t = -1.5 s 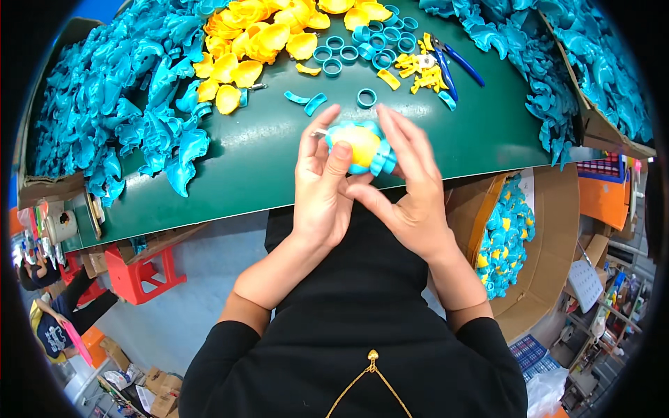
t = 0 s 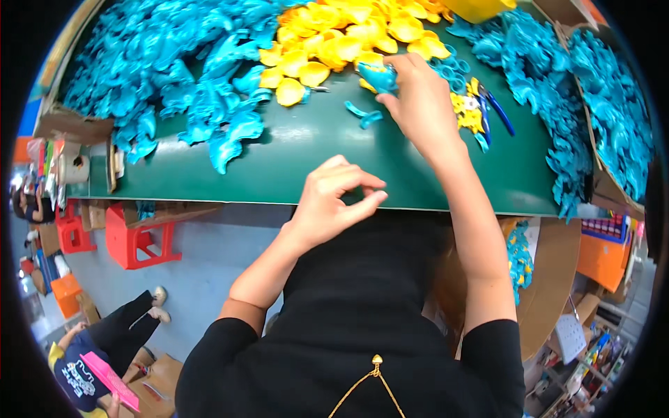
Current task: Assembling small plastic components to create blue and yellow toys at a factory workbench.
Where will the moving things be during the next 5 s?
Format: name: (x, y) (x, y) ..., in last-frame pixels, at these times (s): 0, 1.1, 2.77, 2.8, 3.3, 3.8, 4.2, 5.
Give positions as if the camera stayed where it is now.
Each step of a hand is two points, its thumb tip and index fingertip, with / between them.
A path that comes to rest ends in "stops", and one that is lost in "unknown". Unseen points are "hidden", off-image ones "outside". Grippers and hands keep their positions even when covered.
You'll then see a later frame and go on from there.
blue toy half shell: hidden (387, 183) (372, 186) (372, 187) (373, 190) (378, 193) (377, 194) (386, 179)
small metal spring: hidden hidden hidden hidden (377, 121) (399, 205) (397, 206) (408, 191)
left hand: (377, 196)/(378, 187) (373, 207)/(385, 182) (371, 208)/(363, 204) (372, 208)/(364, 204) (360, 205)/(377, 196) (368, 204)/(380, 198) (362, 204)/(378, 196) (369, 197)/(387, 187)
right hand: (383, 99)/(388, 63) (459, 128)/(460, 121) (343, 101)/(351, 93) (343, 99)/(352, 91) (378, 129)/(386, 127) (398, 213)/(401, 208) (393, 212)/(399, 208) (445, 48)/(449, 38)

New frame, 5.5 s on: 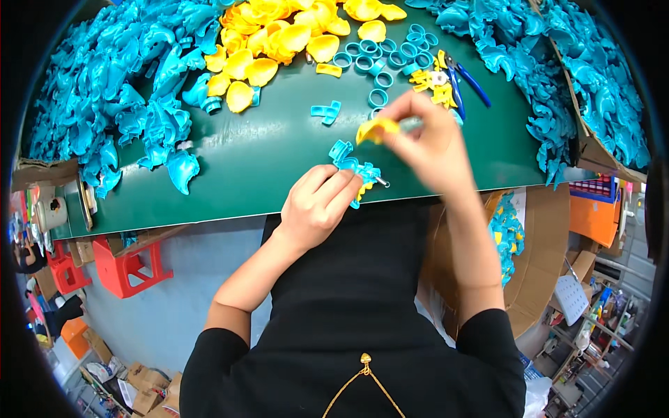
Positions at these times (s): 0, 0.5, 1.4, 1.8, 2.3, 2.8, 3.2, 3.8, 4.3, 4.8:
blue toy half shell: (356, 169) (350, 166) (375, 188) (393, 206) (382, 176) (379, 186) (380, 187) (375, 173) (380, 184) (418, 112)
small yellow toothed insert: (363, 190) (362, 192) (394, 197) (403, 189) (380, 153) (381, 170) (386, 177) (367, 183) (348, 189) hidden
small metal spring: (382, 182) hidden hidden (387, 170) (356, 150) (371, 192) (377, 198) (342, 167) (355, 181) hidden
yellow curved cover: (376, 130) (363, 157) (376, 163) (370, 199) (367, 186) (387, 208) (388, 213) (376, 187) (392, 195) (438, 102)
blue toy half shell: hidden hidden hidden hidden (450, 156) (428, 180) (408, 188) (387, 206) (376, 208) (410, 122)
left hand: (347, 190)/(357, 177) (347, 190)/(357, 178) (332, 216)/(336, 143) (360, 186)/(388, 180) (352, 169)/(385, 143) (377, 210)/(379, 143) (380, 220)/(383, 147) (355, 195)/(350, 158) (366, 221)/(361, 168) (368, 189)/(359, 139)
right hand: (381, 127)/(384, 120) (367, 160)/(375, 155) (391, 172)/(389, 155) (476, 45)/(506, 41) (471, 146)/(467, 134) (413, 201)/(428, 156) (389, 210)/(407, 165) (371, 218)/(397, 168) (391, 226)/(402, 174) (401, 135)/(418, 92)

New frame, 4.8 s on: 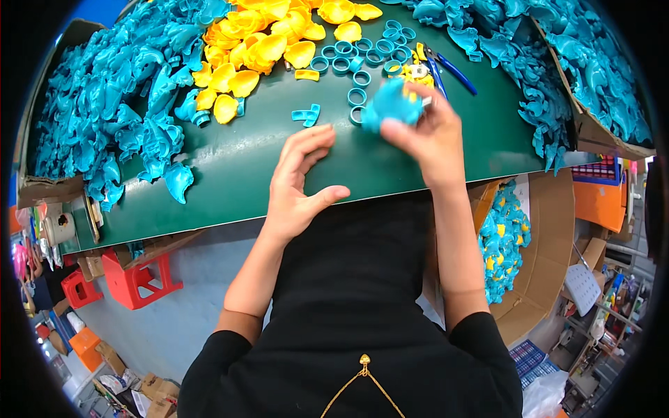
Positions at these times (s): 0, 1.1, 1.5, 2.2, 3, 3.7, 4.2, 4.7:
blue toy half shell: hidden hidden (201, 119) (321, 166) (310, 171) (300, 171) (339, 187) (343, 183)
small yellow toothed insert: hidden hidden hidden (377, 135) (317, 166) (312, 168) (349, 193) (355, 194)
left hand: (349, 187)/(335, 139) (203, 118)/(192, 76) (202, 125)/(197, 81) (330, 198)/(326, 178) (321, 193)/(320, 184) (293, 198)/(297, 182) (345, 202)/(333, 196) (334, 198)/(344, 185)
right hand: (376, 130)/(391, 85) (504, 215)/(515, 201) (369, 116)/(373, 96) (383, 144)/(385, 137) (329, 172)/(327, 166) (411, 73)/(410, 69) (423, 65)/(423, 62) (429, 78)/(430, 72)

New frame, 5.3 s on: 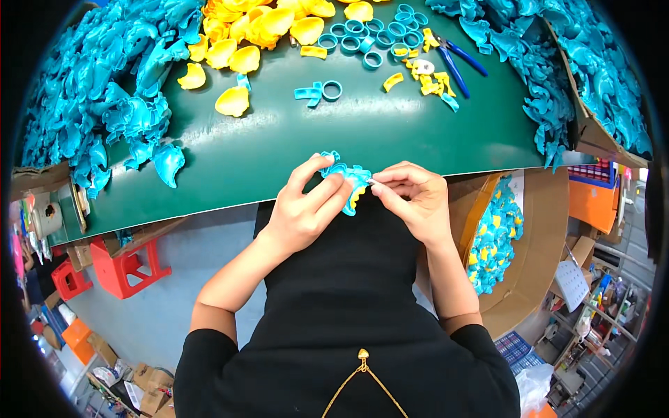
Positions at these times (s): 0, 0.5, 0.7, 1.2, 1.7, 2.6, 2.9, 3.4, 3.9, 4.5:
blue toy half shell: (347, 180) (345, 179) (345, 177) (349, 172) (350, 168) (341, 161) (341, 158) (365, 202) (351, 156) (360, 163)
small yellow toothed insert: (355, 196) (353, 195) (351, 194) (357, 187) (360, 187) (359, 186) (361, 188) (384, 189) (343, 136) (366, 150)
small metal spring: (371, 182) (369, 180) (370, 180) (374, 175) (379, 175) hidden hidden (377, 164) (314, 139) (357, 172)
yellow curved cover: hidden hidden hidden hidden (348, 14) (347, 151) (354, 153) (348, 183) (337, 172) (364, 186)
blue toy half shell: hidden hidden hidden hidden hidden hidden hidden hidden (418, 127) (386, 162)
left hand: (336, 193)/(346, 183) (334, 188)/(340, 183) (334, 188)/(341, 182) (336, 186)/(347, 174) (336, 185)/(352, 176) (341, 188)/(349, 176) (345, 188)/(354, 176) (336, 162)/(377, 170) (327, 178)/(345, 114) (374, 201)/(362, 120)
right hand: (375, 191)/(374, 182) (369, 190)/(371, 184) (374, 143)/(372, 139) (344, 14)/(341, 13) (353, 11)/(361, 3) (361, 150)/(356, 137) (365, 165)/(357, 139) (456, 46)/(457, 39) (406, 148)/(423, 106) (372, 188)/(386, 138)

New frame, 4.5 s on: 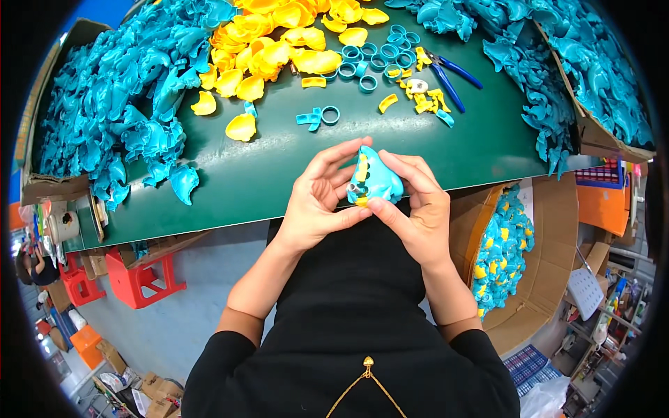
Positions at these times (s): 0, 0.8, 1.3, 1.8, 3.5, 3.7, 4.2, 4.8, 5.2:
blue toy half shell: (358, 180) (356, 172) (360, 156) (353, 54) (466, 140) (543, 210) hidden hidden hidden
small yellow toothed insert: (363, 167) (360, 159) (358, 154) (350, 47) hidden hidden hidden hidden hidden
small metal spring: (355, 188) (328, 169) (384, 148) hidden hidden hidden hidden hidden hidden
yellow curved cover: (363, 202) (363, 185) hidden hidden hidden hidden hidden hidden hidden
blue toy half shell: (383, 178) (368, 201) (362, 166) (355, 60) (464, 148) hidden hidden hidden hidden
blue plastic ring: hidden hidden hidden hidden (367, 167) (382, 159) (383, 135) hidden hidden
blue toy half shell: hidden hidden hidden hidden hidden hidden (174, 119) (320, 168) (315, 167)
small metal spring: hidden hidden hidden hidden hidden hidden hidden (326, 76) (348, 129)
left hand: (371, 215)/(358, 139) (332, 186)/(335, 160) (340, 177)/(338, 145) (343, 170)/(345, 154) (351, 161)/(343, 118) (199, 142)/(182, 130) (183, 116)/(170, 113) (306, 204)/(309, 191) (311, 190)/(318, 177)
right hand: (370, 203)/(382, 155) (367, 214)/(378, 174) (360, 183)/(363, 134) (346, 73)/(353, 46) (470, 156)/(478, 136) (546, 202)/(546, 194) (375, 146)/(379, 126) (338, 75)/(333, 69) (301, 63)/(310, 55)

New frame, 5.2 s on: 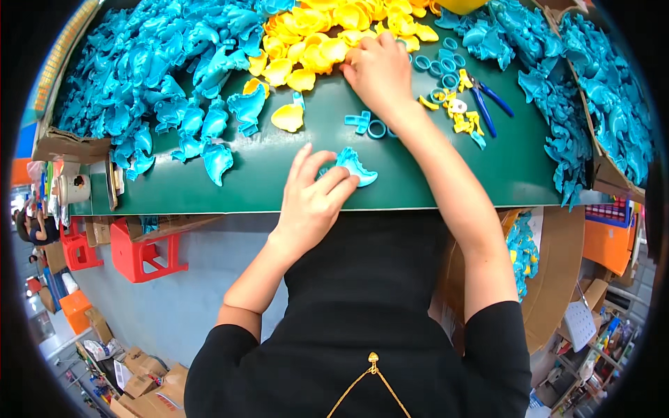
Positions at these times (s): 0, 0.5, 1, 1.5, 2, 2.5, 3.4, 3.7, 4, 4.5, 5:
blue toy half shell: (352, 168) (382, 201) (385, 205) (376, 200) (397, 184) (395, 177) (378, 180) (370, 175) (371, 175) (385, 217) (387, 188)
small metal spring: (388, 137) (403, 208) (405, 207) (398, 201) (395, 160) (397, 157) (402, 184) hidden hidden hidden (365, 158)
small yellow toothed insert: hidden hidden hidden hidden (457, 132) (403, 172) (387, 196) (385, 201) (385, 198) (386, 184) (387, 167)
yellow curved cover: hidden hidden hidden hidden hidden hidden (415, 71) (380, 167) (380, 164) (375, 197) (369, 192)
left hand: (345, 190)/(354, 179) (371, 216)/(378, 205) (370, 215)/(374, 210) (366, 213)/(371, 208) (388, 204)/(393, 194) (390, 199)/(398, 189) (363, 198)/(371, 188) (370, 202)/(376, 189) (368, 198)/(377, 187) (355, 167)/(391, 192) (356, 183)/(378, 161)
right hand: (347, 66)/(358, 60) (405, 211)/(402, 205) (409, 204)/(407, 209) (402, 196)/(404, 200) (460, 139)/(464, 139) (405, 183)/(409, 176) (420, 70)/(424, 66) (387, 169)/(391, 163) (388, 169)/(391, 163) (384, 203)/(384, 187) (481, 64)/(484, 56)

